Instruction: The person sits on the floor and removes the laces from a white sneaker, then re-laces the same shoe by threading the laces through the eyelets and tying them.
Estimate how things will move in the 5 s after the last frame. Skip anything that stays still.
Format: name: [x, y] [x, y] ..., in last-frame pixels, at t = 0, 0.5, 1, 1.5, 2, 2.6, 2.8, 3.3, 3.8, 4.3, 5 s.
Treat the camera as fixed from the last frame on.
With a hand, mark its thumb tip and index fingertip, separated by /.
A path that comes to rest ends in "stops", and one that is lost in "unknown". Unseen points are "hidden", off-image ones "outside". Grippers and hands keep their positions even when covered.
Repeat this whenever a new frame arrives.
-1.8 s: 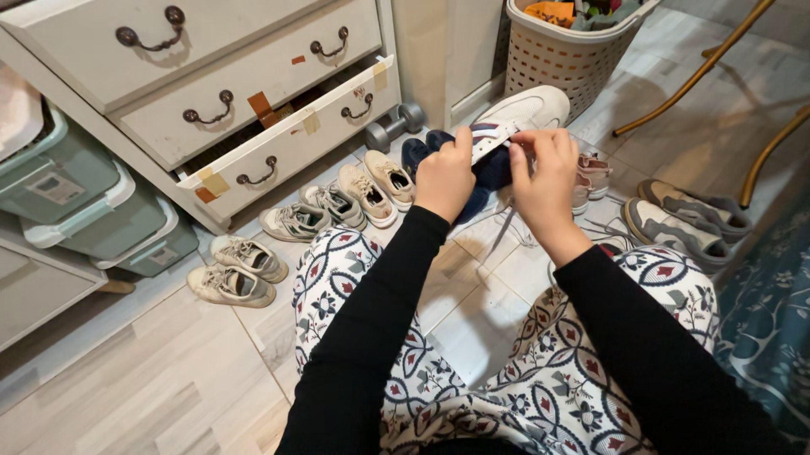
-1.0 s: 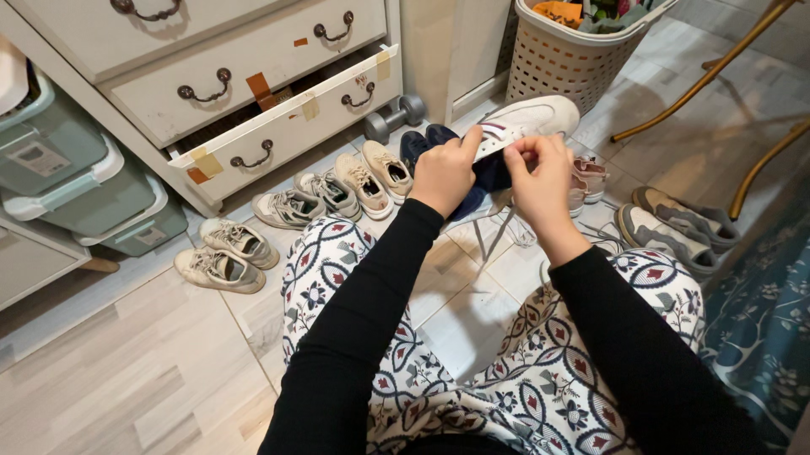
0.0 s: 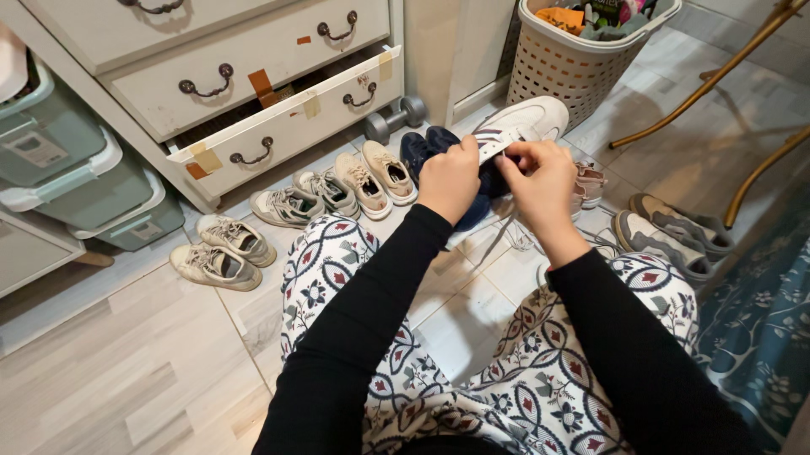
white sneaker with navy lining: [500, 143] [487, 144] [492, 150] [486, 153] [478, 147] [491, 158] [479, 151] [484, 150] [495, 157] [480, 147] [497, 156]
white shoelace: [508, 220] [499, 193] [494, 203] [495, 212] [484, 192] [501, 224] [491, 204] [496, 207] [507, 220] [490, 186] [513, 229]
left hand: [467, 166]/[467, 153] [441, 149]/[442, 141] [454, 158]/[454, 150] [448, 160]/[447, 151] [441, 155]/[443, 146] [463, 165]/[473, 137] [442, 158]/[456, 120] [454, 160]/[463, 132] [469, 168]/[487, 137] [444, 153]/[458, 122] [471, 167]/[482, 138]
right hand: [503, 160]/[511, 153] [503, 184]/[507, 180] [506, 160]/[512, 157] [498, 170]/[502, 168] [497, 192]/[504, 182] [501, 170]/[503, 168] [494, 193]/[494, 189] [488, 176]/[501, 168] [498, 167]/[509, 167] [495, 197]/[507, 193] [504, 165]/[513, 165]

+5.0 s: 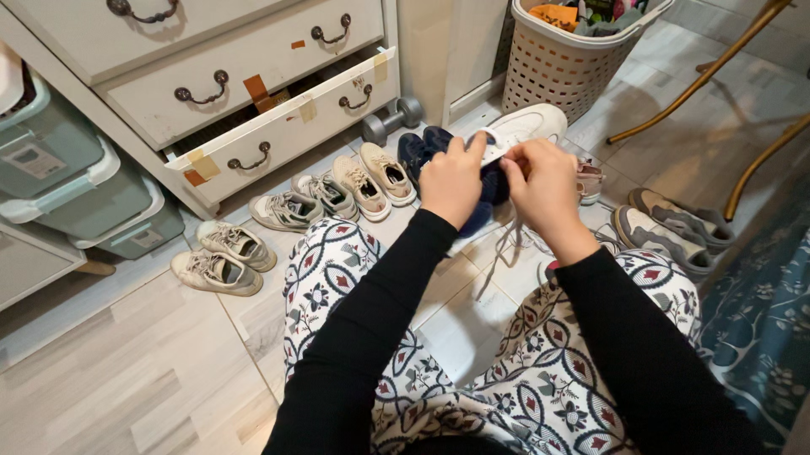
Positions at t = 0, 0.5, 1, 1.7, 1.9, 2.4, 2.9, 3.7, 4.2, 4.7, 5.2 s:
white sneaker with navy lining: [496, 154] [472, 145] [498, 155] [487, 146] [498, 158] [492, 172] [487, 174] [488, 127] [491, 121] [491, 124] [494, 143]
white shoelace: [513, 227] [489, 188] [517, 232] [492, 202] [518, 238] [511, 237] [498, 250] [507, 176] [514, 170] [502, 175] [497, 215]
left hand: [470, 165]/[480, 136] [434, 144]/[444, 117] [473, 166]/[493, 132] [456, 163]/[465, 126] [473, 174]/[482, 140] [468, 172]/[477, 157] [465, 175]/[470, 160] [442, 147]/[456, 111] [440, 149]/[458, 106] [441, 144]/[461, 106] [457, 154]/[478, 120]
right hand: [503, 163]/[511, 163] [495, 190]/[507, 192] [503, 162]/[511, 161] [490, 180]/[505, 170] [498, 169]/[511, 165] [500, 180]/[508, 179] [488, 181]/[494, 182] [543, 139]/[541, 136] [523, 149]/[529, 136] [542, 143]/[548, 132] [503, 169]/[511, 167]

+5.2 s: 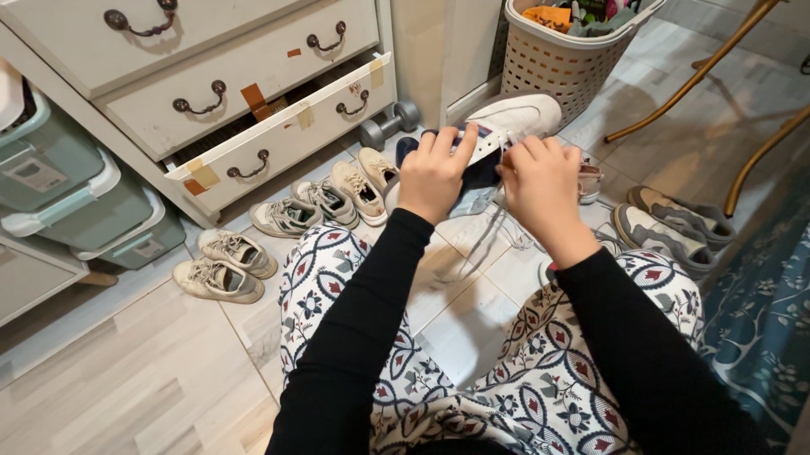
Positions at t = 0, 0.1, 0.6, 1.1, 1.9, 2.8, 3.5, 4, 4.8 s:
white sneaker with navy lining: [490, 144] [489, 144] [495, 176] [516, 170] [484, 176] [477, 163] stops
white shoelace: [495, 215] [494, 215] [509, 232] [509, 241] [476, 206] [481, 197] stops
left hand: [454, 156]/[473, 122] [458, 157]/[473, 122] [474, 171]/[494, 148] [498, 201]/[500, 186] [471, 167]/[471, 161] [458, 161]/[459, 157] stops
right hand: [499, 169]/[507, 168] [498, 166]/[503, 166] [508, 156]/[517, 157] [540, 129]/[548, 130] [504, 180]/[494, 166] [522, 160]/[522, 155] [509, 184]/[489, 164] [506, 177]/[500, 172] [510, 186]/[493, 162]

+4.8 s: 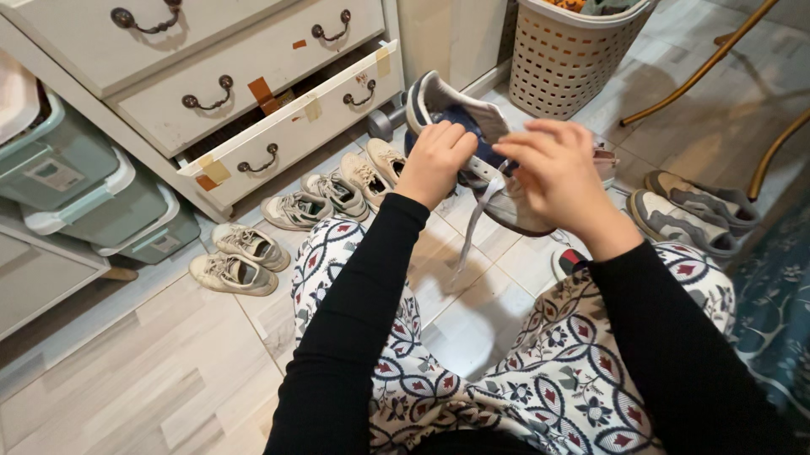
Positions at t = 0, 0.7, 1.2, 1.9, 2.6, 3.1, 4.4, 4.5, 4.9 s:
right hand: [521, 174]/[502, 149] [539, 149]/[540, 146] [539, 149]/[533, 127] [535, 148]/[535, 142] [518, 173]/[503, 152] [512, 162]/[511, 158] [515, 157]/[512, 151] [526, 148]/[523, 142] [562, 125]/[564, 120]

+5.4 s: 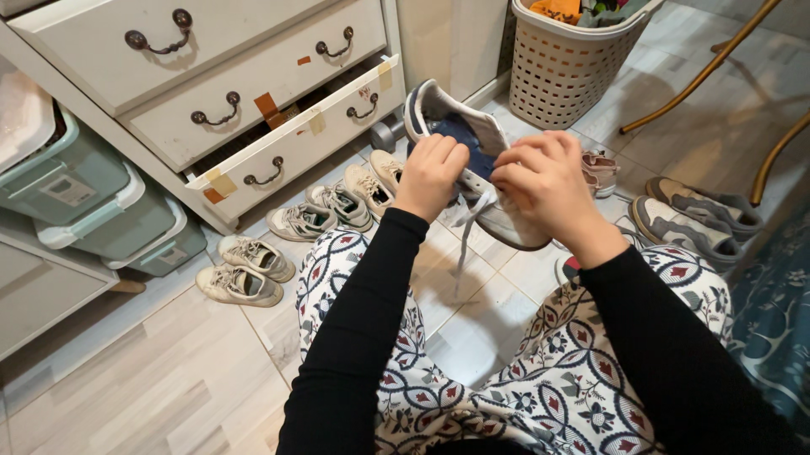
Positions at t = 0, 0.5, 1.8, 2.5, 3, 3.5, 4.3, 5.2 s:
white sneaker with navy lining: [477, 166] [480, 164] [481, 163] [467, 155] [465, 155] [465, 174] [454, 166] [503, 157]
white shoelace: [485, 198] [492, 193] [495, 190] [491, 184] [479, 193] [487, 199] [472, 189] [513, 188]
left hand: [460, 165]/[459, 161] [464, 161]/[462, 159] [462, 161]/[461, 160] [465, 161]/[462, 155] [453, 157]/[447, 160] [465, 173]/[470, 164] [453, 172]/[454, 172] [472, 163]/[478, 147]
right hand: [502, 187]/[499, 179] [536, 151]/[538, 148] [536, 152]/[536, 146] [518, 142]/[518, 143] [492, 182]/[484, 170] [497, 171]/[495, 166] [561, 131]/[571, 121] [538, 150]/[557, 130]

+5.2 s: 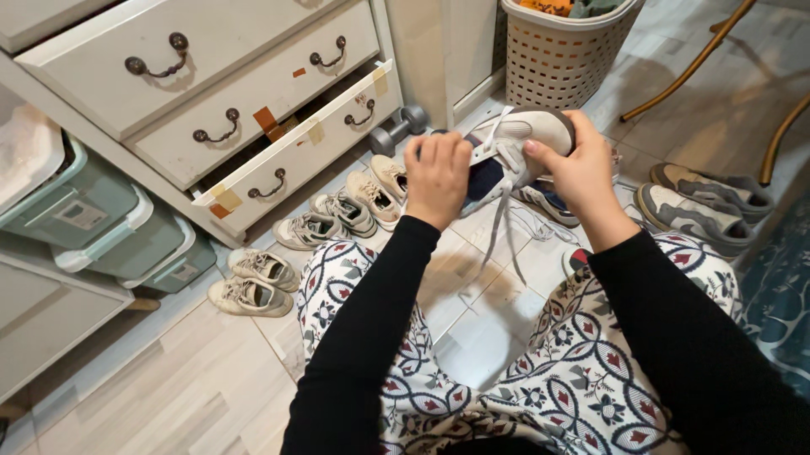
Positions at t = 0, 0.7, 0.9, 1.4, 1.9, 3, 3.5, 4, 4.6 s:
white sneaker with navy lining: [494, 154] [481, 197] [482, 205] [484, 202] [481, 181] [466, 161] [478, 175] [464, 162] [480, 178]
white shoelace: [505, 185] [507, 202] [509, 210] [512, 215] [499, 220] [482, 193] [497, 228] [478, 197] [499, 232]
left hand: [463, 163]/[467, 146] [466, 177]/[467, 168] [469, 182]/[470, 180] [465, 181]/[464, 181] [453, 166]/[452, 166] [431, 162]/[432, 158] [450, 170]/[449, 169] [427, 158]/[427, 152] [453, 170]/[452, 170]
right hand: [528, 145]/[545, 124] [515, 171]/[514, 162] [511, 168]/[511, 159] [501, 172]/[498, 153] [494, 176]/[497, 169] [477, 177]/[488, 159] [484, 170]/[490, 167] [479, 191]/[483, 188] [488, 168]/[492, 166]

